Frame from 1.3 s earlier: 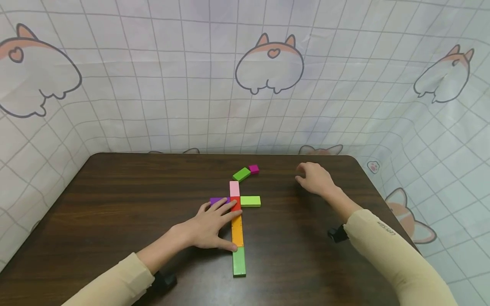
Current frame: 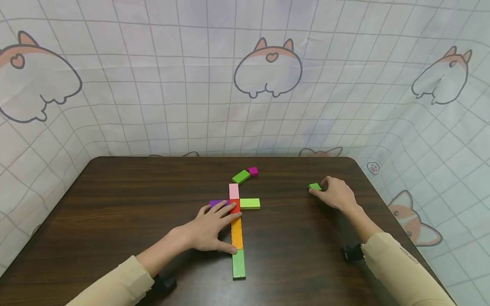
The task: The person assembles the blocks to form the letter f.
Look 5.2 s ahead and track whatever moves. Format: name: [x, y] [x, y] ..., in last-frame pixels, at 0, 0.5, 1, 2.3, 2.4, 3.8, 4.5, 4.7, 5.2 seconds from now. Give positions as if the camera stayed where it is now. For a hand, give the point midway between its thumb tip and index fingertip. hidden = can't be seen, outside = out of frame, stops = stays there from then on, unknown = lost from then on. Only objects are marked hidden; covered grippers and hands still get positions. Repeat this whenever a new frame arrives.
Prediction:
small green square block: [315, 187] [313, 187] [313, 188] [299, 174] [297, 173] [275, 168] [266, 166] stops
right hand: [313, 186] [312, 188] [311, 187] [297, 174] [296, 174] [274, 168] [265, 166] stops

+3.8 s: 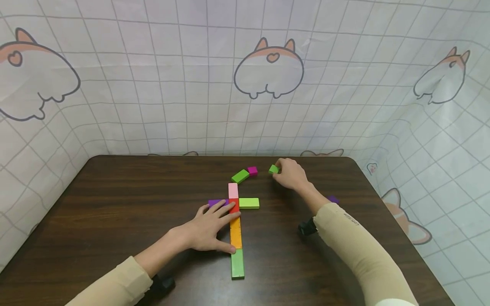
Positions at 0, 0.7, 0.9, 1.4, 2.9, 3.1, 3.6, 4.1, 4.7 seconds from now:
small green square block: [274, 170] [265, 168] [264, 167] stops
right hand: [273, 170] [264, 167] [263, 167] [262, 168] [261, 169] [262, 170] [267, 173] [275, 177] [292, 184]

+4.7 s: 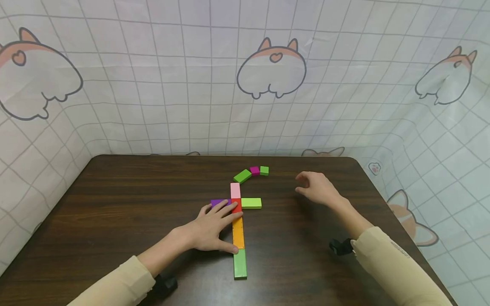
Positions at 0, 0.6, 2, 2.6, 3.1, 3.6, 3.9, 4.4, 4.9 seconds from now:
small dark purple square block: hidden hidden [335, 199] [334, 197] [327, 192] [320, 183] [316, 180] [307, 175] [296, 172]
right hand: [294, 183] [314, 188] [332, 199] [330, 197] [323, 191] [316, 184] [312, 180] [304, 176] [293, 173]

